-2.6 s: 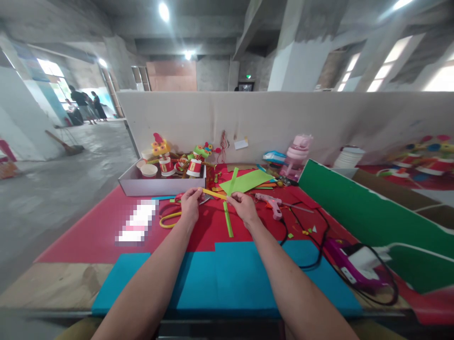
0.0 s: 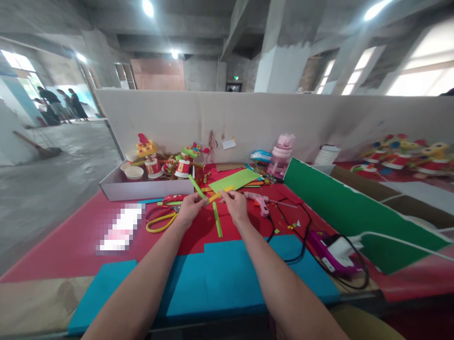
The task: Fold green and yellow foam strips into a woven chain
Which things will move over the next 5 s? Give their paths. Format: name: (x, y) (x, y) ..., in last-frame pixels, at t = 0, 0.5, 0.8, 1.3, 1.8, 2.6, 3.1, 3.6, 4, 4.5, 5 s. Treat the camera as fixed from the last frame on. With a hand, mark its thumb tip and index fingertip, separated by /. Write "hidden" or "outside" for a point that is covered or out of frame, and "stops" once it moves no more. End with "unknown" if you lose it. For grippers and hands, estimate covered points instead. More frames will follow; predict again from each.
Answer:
right hand: (221, 190)/(222, 201) (228, 186)/(229, 190) (235, 183)/(231, 189) (207, 200)/(209, 202) (213, 194)/(211, 201) (215, 193)/(217, 197) (219, 190)/(219, 203) (220, 190)/(222, 205) (225, 187)/(221, 198) (221, 189)/(212, 186) unknown

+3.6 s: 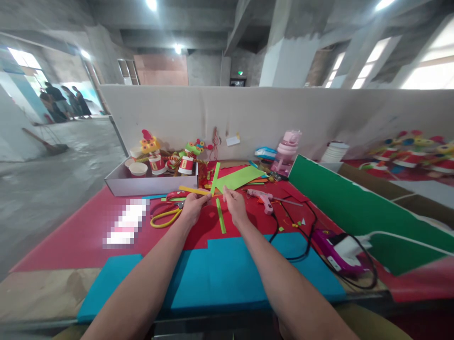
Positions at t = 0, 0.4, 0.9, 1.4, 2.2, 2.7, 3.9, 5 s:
joined green and yellow foam strips: (209, 190) (209, 190) (209, 189) (209, 190) (212, 191) (221, 186) (215, 189) (205, 187)
right hand: (224, 186)/(226, 201) (229, 183)/(225, 194) (225, 185)/(215, 183) unknown

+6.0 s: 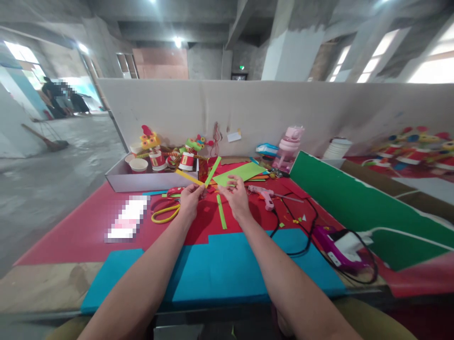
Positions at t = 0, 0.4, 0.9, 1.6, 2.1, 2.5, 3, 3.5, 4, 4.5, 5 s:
joined green and yellow foam strips: (205, 183) (206, 184) (205, 184) (205, 184) (205, 184) (209, 184) (214, 187) (213, 185) (214, 185) (226, 177) (227, 177)
left hand: (206, 185)/(203, 190) (207, 185)/(203, 190) (207, 185)/(202, 190) (207, 185)/(203, 190) (207, 185)/(202, 191) (211, 187)/(206, 191) (215, 190)/(212, 192) (213, 188)/(211, 192) (215, 190)/(213, 192) (201, 179)/(191, 194) (198, 176)/(203, 198)

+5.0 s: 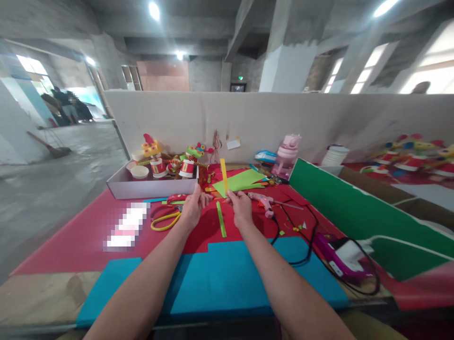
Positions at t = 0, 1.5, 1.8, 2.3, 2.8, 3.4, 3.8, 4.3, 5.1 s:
joined green and yellow foam strips: (226, 184) (223, 183) (218, 184) (223, 185) (223, 186) (214, 197) (194, 186) stops
left hand: (198, 184)/(203, 205) (212, 202)/(213, 206) (210, 203)/(211, 206) (206, 200)/(216, 195) (210, 199)/(212, 200) (214, 202)/(212, 205) (194, 190)/(193, 196) stops
right hand: (228, 189)/(229, 193) (226, 188)/(228, 198) (223, 193)/(223, 199) (227, 191)/(226, 196) (226, 191)/(225, 197) (215, 198)/(213, 205) (209, 202)/(216, 185) (214, 206)/(212, 209) (213, 209)/(211, 213)

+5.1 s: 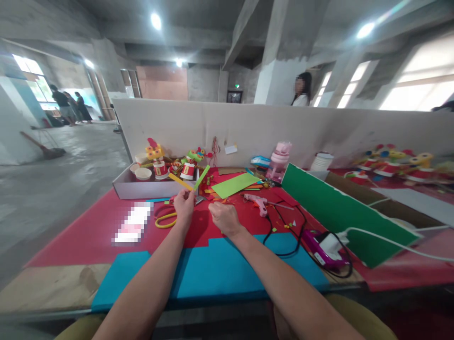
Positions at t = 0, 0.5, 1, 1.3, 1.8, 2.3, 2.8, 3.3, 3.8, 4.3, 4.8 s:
joined green and yellow foam strips: (194, 188) (194, 188) (194, 187) (197, 187) (205, 189) (214, 192) (228, 185) (225, 190) (220, 190) stops
left hand: (194, 190)/(193, 195) (194, 190)/(193, 195) (195, 190)/(194, 195) (199, 188)/(198, 193) (207, 190)/(205, 196) (215, 195)/(211, 199) (222, 200)/(219, 194) (222, 206)/(216, 205) stops
right hand: (213, 208)/(211, 212) (210, 204)/(207, 201) (224, 190)/(212, 185) (227, 192)/(221, 187) (224, 193)/(222, 185) (216, 195)/(214, 195) (226, 192)/(225, 192) (222, 197)/(219, 197) stops

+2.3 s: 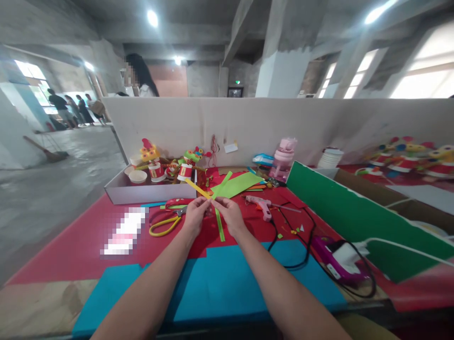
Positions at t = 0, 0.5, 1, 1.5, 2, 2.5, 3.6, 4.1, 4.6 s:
joined green and yellow foam strips: (211, 195) (227, 188) (223, 194) (218, 193) (218, 195) (219, 196) (218, 195) stops
left hand: (213, 200)/(209, 204) (220, 205)/(217, 198) (220, 211)/(214, 210) stops
right hand: (213, 200)/(212, 199) (224, 196)/(223, 196) (220, 202)/(217, 202) (217, 202)/(213, 200) stops

